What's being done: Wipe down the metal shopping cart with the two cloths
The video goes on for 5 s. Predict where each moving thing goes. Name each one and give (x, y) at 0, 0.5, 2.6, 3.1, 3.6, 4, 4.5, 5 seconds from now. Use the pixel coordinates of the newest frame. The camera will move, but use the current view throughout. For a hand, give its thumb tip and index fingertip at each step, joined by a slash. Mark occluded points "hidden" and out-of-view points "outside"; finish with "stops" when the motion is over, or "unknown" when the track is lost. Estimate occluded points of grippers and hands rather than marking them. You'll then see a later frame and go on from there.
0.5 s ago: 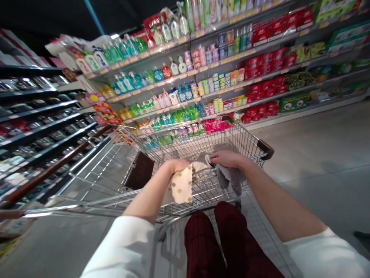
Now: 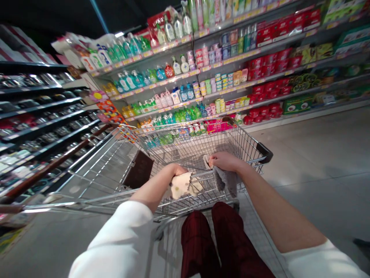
cream polka-dot cloth: (169, 182) (159, 179) (120, 220) (135, 226) (153, 219) (167, 214) (173, 213) (176, 209)
metal shopping cart: (175, 159) hidden (172, 171) (170, 171) (171, 170) stops

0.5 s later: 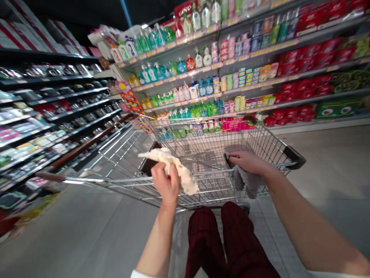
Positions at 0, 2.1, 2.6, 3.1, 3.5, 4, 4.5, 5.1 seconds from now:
cream polka-dot cloth: (176, 168) (135, 199) (147, 208) (163, 205) (177, 203) (182, 203) (186, 199) (196, 201)
left hand: (172, 165)/(170, 163) (149, 194)/(147, 191) (157, 201)/(159, 199) unknown

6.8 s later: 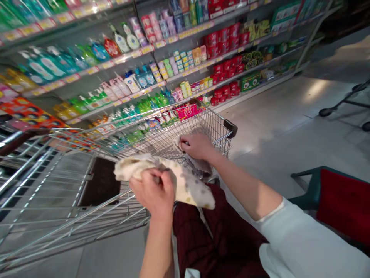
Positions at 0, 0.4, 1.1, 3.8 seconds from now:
cream polka-dot cloth: (171, 178) (180, 182) (181, 178) (179, 178)
gray cloth: (197, 163) (193, 178) (208, 168) hidden
metal shopping cart: (142, 166) (148, 166) (156, 162) (159, 157)
left hand: (161, 171)/(160, 174) (171, 156)/(166, 163) (169, 155)/(163, 162) (167, 155)/(162, 160)
right hand: (181, 144)/(182, 145) (200, 179)/(193, 178) (211, 174)/(208, 172) unknown

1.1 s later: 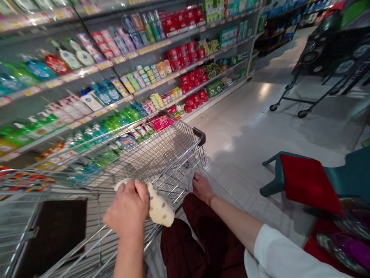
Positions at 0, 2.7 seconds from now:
metal shopping cart: (121, 193) (125, 186)

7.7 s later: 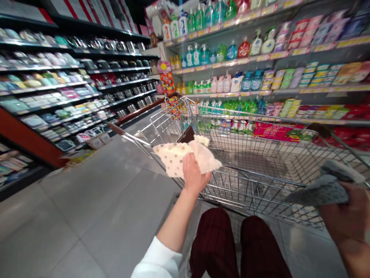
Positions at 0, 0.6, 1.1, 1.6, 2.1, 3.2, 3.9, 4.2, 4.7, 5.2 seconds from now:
cream polka-dot cloth: (182, 157) (178, 158) (212, 165) (194, 157) (220, 169) (211, 168) (214, 171) (179, 163) (187, 161) (206, 156)
gray cloth: (324, 189) (309, 189) (264, 175) (348, 201) (266, 172) (301, 197) (283, 186) (317, 194) (340, 197) outside
metal shopping cart: (220, 154) (227, 153) (232, 149) (236, 155) (236, 154) (234, 153) (236, 154) (236, 158) (240, 154) (251, 151)
left hand: (210, 165)/(204, 159) (204, 153)/(201, 158) (248, 165)/(239, 168) (194, 152)/(190, 161) (260, 166)/(250, 170) (258, 162)/(240, 170) (256, 166)/(242, 169) (204, 157)/(196, 164) (216, 150)/(210, 159) (240, 148)/(231, 154)
right hand: (319, 189)/(326, 185) (318, 190)/(310, 181) (269, 183)/(265, 173) outside/(358, 190) (267, 181)/(267, 173) (304, 193)/(292, 188) (285, 190)/(278, 179) (326, 200)/(312, 186) (353, 204)/(339, 193) outside

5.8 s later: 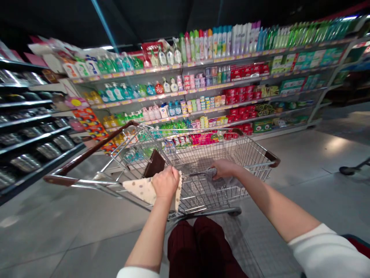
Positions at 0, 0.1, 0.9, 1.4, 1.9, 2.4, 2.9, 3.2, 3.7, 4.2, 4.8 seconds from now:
cream polka-dot cloth: (147, 189) (147, 190) (143, 194) (143, 194) (142, 196) (140, 201) (129, 208) (140, 208) (139, 207) (140, 203) (128, 202)
gray cloth: (214, 176) (214, 176) (214, 179) (215, 180) (210, 177) (208, 178) (208, 176) (181, 182) (198, 179) (258, 168) (211, 194)
metal shopping cart: (182, 166) (182, 166) (175, 168) (176, 165) (180, 166) (179, 169) (179, 169) (178, 170) (176, 169) (178, 170) (173, 173)
left hand: (173, 169)/(171, 174) (173, 169)/(171, 175) (173, 176)/(174, 183) (172, 175)/(172, 181) (168, 174)/(168, 181) (171, 176)/(169, 183) (147, 179)/(145, 187) (159, 179)/(158, 186) (159, 186)/(159, 189) (160, 179)/(159, 185) (159, 180)/(157, 185)
right hand: (214, 180)/(212, 173) (215, 180)/(212, 174) (217, 185)/(212, 180) (215, 185)/(211, 180) (213, 182)/(209, 180) (212, 181)/(207, 175) (214, 182)/(208, 175) (180, 178)/(182, 174) (200, 183)/(199, 177) (266, 168)/(254, 162) (202, 182)/(199, 182)

